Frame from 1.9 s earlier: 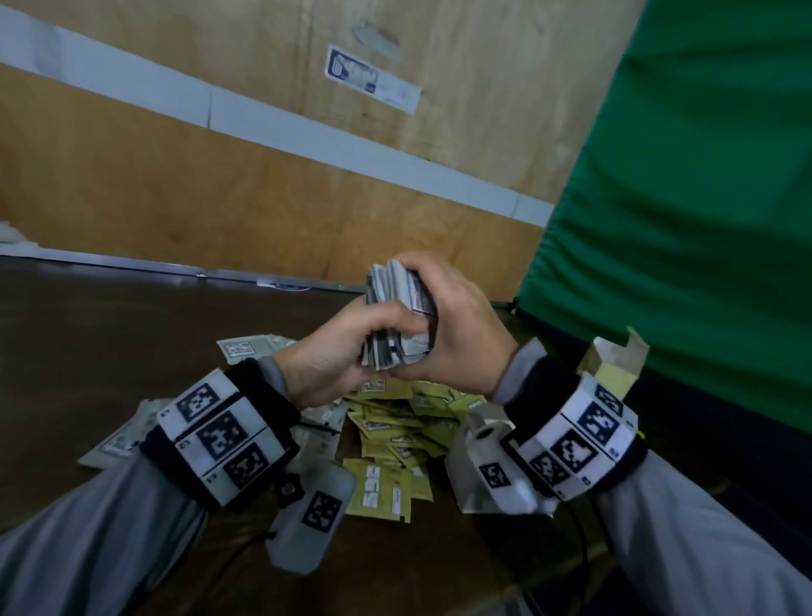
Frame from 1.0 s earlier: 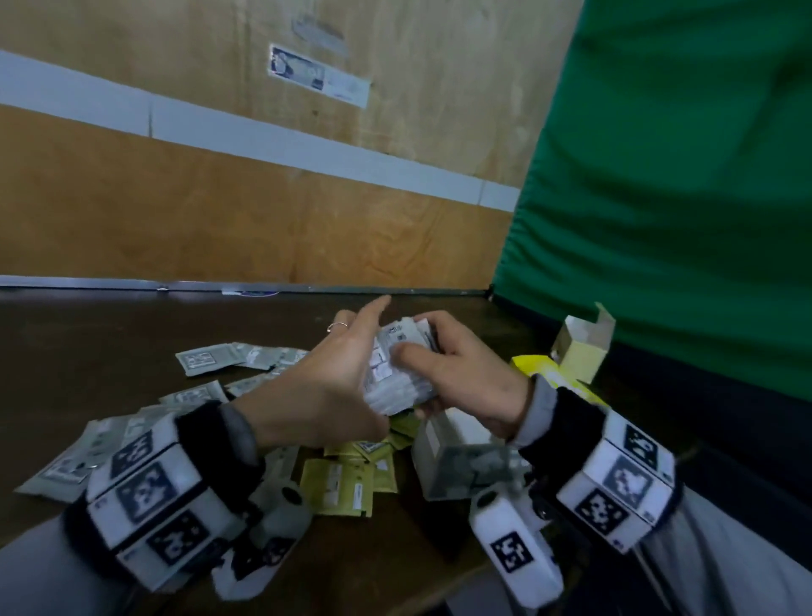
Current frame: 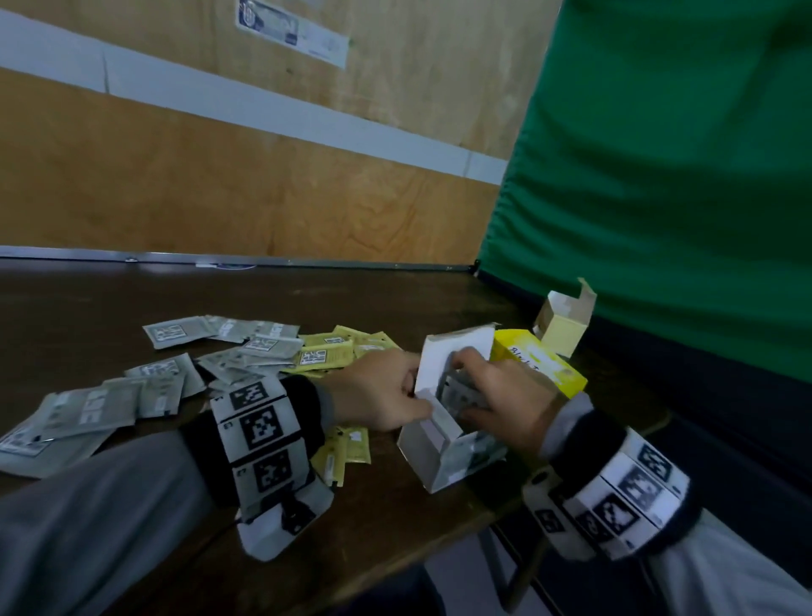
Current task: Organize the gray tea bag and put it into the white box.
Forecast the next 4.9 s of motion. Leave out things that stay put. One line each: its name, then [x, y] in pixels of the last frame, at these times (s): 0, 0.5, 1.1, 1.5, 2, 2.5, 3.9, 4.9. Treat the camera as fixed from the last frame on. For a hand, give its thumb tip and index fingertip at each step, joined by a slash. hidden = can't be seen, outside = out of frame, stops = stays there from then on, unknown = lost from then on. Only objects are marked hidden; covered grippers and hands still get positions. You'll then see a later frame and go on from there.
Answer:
stack of gray tea bags: [459, 394] [447, 413] [444, 415] [442, 417] [440, 419] hidden hidden hidden
white box: [450, 429] [455, 430] [438, 404] stops
bunch of gray tea bags: [247, 361] [247, 361] [247, 361] [247, 369] [190, 365] hidden hidden [49, 303]
left hand: [436, 406]/[436, 396] [448, 437]/[441, 391] [306, 392]/[317, 333] [263, 386]/[273, 352] [254, 338]/[256, 324] [332, 397]/[348, 370] [278, 291]/[308, 306] [189, 261]/[222, 270]
right hand: [456, 405]/[451, 358] [437, 393]/[458, 412] [386, 429]/[379, 412] [339, 523]/[335, 482] [343, 488]/[338, 452] [328, 379]/[336, 376] [239, 358]/[263, 274] [257, 327]/[234, 310]

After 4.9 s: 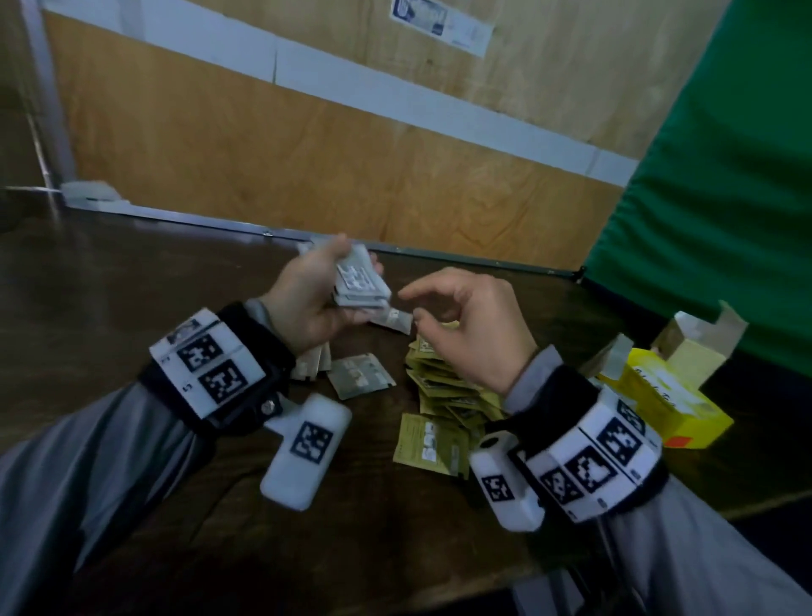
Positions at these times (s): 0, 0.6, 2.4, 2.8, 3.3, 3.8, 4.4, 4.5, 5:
bunch of gray tea bags: [357, 277] [285, 247] [252, 220] [313, 283] [344, 298] [343, 282] [351, 306] [354, 302] [348, 294]
small bunch of gray tea bags: [311, 362] [311, 362] [307, 368] [388, 304] [376, 297] [433, 270] [422, 255] [409, 261] [398, 251]
left hand: [355, 242]/[378, 254] [298, 242]/[294, 207] [277, 193]/[277, 198] [338, 246]/[341, 263] [394, 278]/[399, 299] [351, 274]/[353, 230] [365, 283]/[376, 265] [370, 269]/[395, 275] [369, 274]/[378, 259]
right hand: [415, 313]/[396, 293] [356, 379]/[360, 363] [289, 359]/[291, 344] [402, 308]/[390, 299] [377, 300]/[383, 291] [435, 283]/[443, 259] [431, 264]/[433, 245] [420, 269]/[422, 256] [418, 246]/[417, 236]

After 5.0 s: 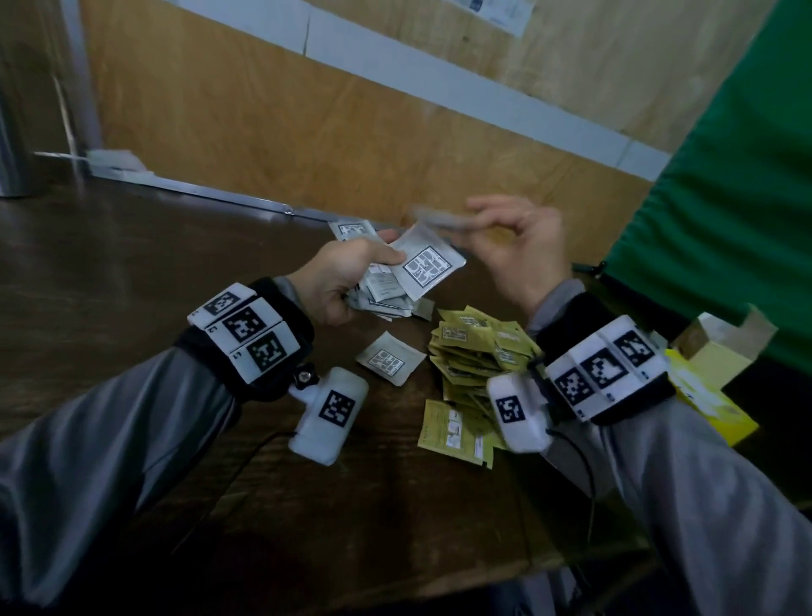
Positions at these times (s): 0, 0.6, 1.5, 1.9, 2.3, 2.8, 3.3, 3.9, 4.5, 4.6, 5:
bunch of gray tea bags: [381, 277] [392, 289] [417, 292] [469, 267] [495, 266] [488, 261] [479, 246] [463, 243] [451, 278] [454, 283] [456, 273]
left hand: [401, 258]/[410, 243] [399, 275]/[430, 284] [460, 200]/[481, 288] [479, 277]/[498, 294] [496, 274]/[509, 277] [466, 273]/[494, 260] [469, 201]/[492, 180] [464, 233]/[460, 204] [448, 200]/[493, 293] [479, 225]/[502, 295] [488, 264]/[499, 285]
right hand: [454, 231]/[456, 221] [397, 337]/[405, 230] [387, 347]/[406, 241] [426, 319]/[458, 238] [446, 313]/[483, 235] [452, 303]/[493, 234] [443, 287]/[478, 237] [440, 257]/[438, 246] [426, 330]/[440, 247] [430, 339]/[439, 254] [421, 326]/[451, 243]

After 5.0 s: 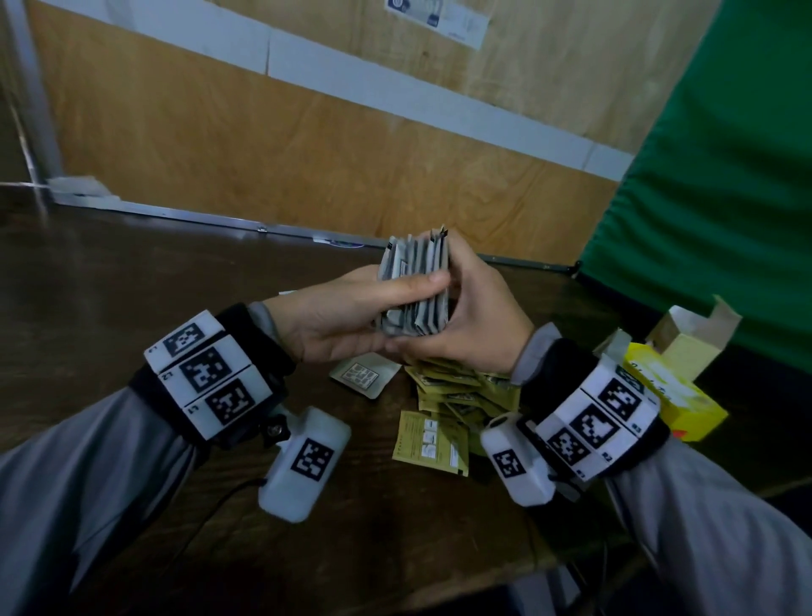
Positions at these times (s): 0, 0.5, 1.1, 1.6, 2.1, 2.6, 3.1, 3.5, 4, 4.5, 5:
white box: [612, 348] [612, 348] [612, 348] [612, 348] [612, 348] [612, 348] [612, 348] [612, 348] [612, 348] [593, 449] [613, 455]
bunch of gray tea bags: [415, 285] [435, 269] [422, 258] [406, 272] [427, 283] [432, 293] [429, 309] [438, 301] [699, 280] [634, 373] [603, 398]
left hand: [443, 274]/[458, 293] [422, 251]/[441, 260] [421, 270]/[436, 253] [412, 250]/[429, 255] [436, 253]/[471, 283] [462, 284]/[478, 300] [465, 253]/[489, 288] [447, 213]/[476, 280] [604, 332]/[600, 308] [558, 455]/[604, 399] [566, 455]/[601, 388]
right hand: [384, 339]/[410, 254] [407, 316]/[449, 250] [401, 293]/[436, 249] [386, 331]/[412, 237] [401, 346]/[422, 251] [404, 360]/[412, 253] [392, 358]/[407, 266] [421, 340]/[446, 252] [672, 294]/[717, 248] [633, 376]/[645, 349] [599, 396]/[602, 376]

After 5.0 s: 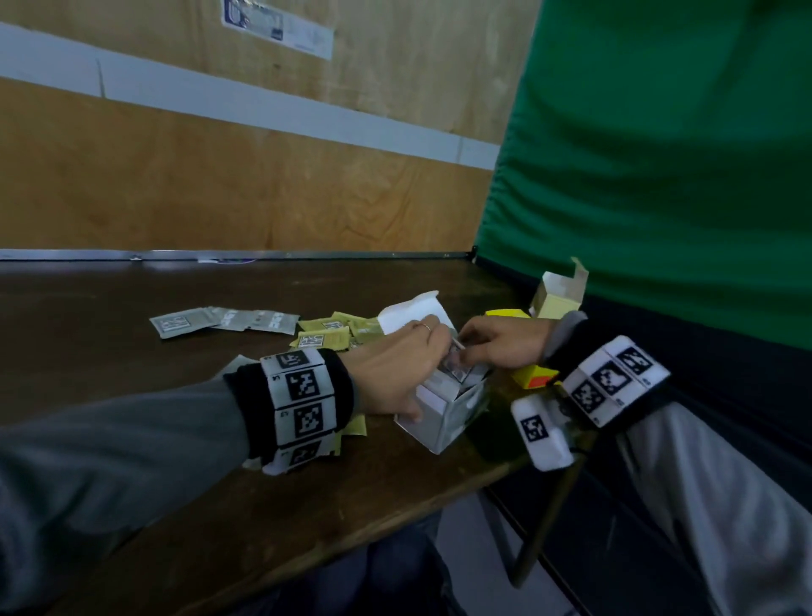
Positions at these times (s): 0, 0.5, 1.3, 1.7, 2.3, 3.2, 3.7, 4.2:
white box: [443, 404] [447, 406] [367, 411] stops
gray tea bag: [236, 367] [236, 367] [236, 367] [250, 369] [124, 253] [134, 267] [115, 262] [103, 257]
thin stack of gray tea bags: [254, 320] [254, 320] [254, 320] [254, 320] [248, 321] [214, 245] [171, 259] [125, 261]
left hand: [425, 415]/[449, 351] [431, 425]/[469, 339] [322, 344]/[328, 328] [247, 395]/[236, 355] [125, 257]/[135, 249] [137, 257]/[140, 245] [121, 254]/[119, 249] [106, 238]/[132, 245]
right hand: [452, 358]/[460, 341] [469, 363]/[454, 361] [376, 401]/[368, 372] [276, 420]/[276, 398] [213, 315]/[248, 300] [209, 236]/[224, 235] [172, 252]/[168, 245] [131, 233]/[125, 230]

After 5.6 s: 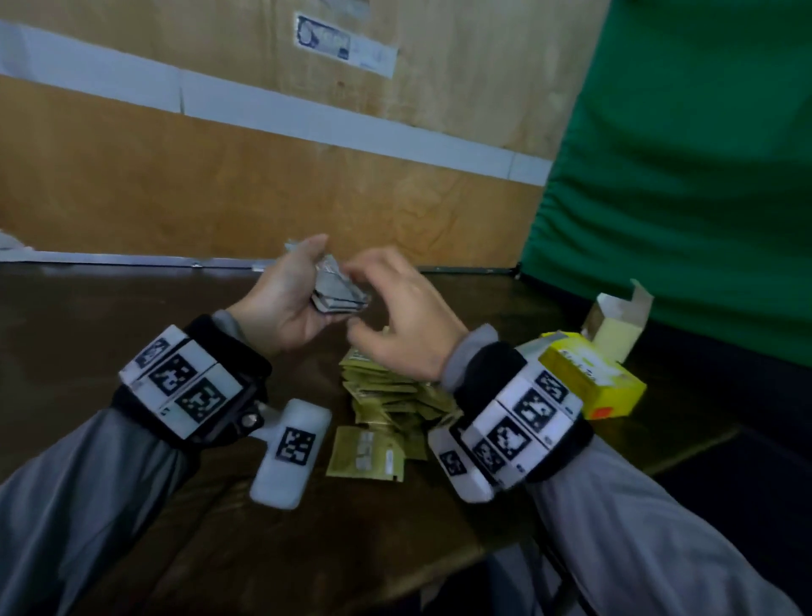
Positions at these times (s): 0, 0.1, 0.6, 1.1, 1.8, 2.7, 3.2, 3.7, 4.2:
white box: [535, 351] [535, 351] [535, 351] [513, 435] [514, 436] [535, 438] [536, 443] [532, 441] [529, 441]
thin stack of gray tea bags: [334, 286] [364, 286] [615, 301] [560, 384] [534, 385] [557, 405] hidden hidden hidden
left hand: [327, 235]/[348, 242] [348, 222]/[383, 253] [541, 390]/[551, 360] [502, 445]/[537, 402] [500, 448]/[524, 411] [528, 485]/[571, 412] [520, 455]/[540, 348] [528, 430]/[535, 387] [519, 426]/[546, 398]
right hand: [346, 315]/[343, 270] [373, 323]/[368, 283] [624, 300]/[638, 288] [569, 377]/[583, 369] [542, 387]/[534, 367] [567, 414]/[554, 408] [581, 369]/[561, 345] [569, 422]/[550, 402] [568, 432]/[549, 403]

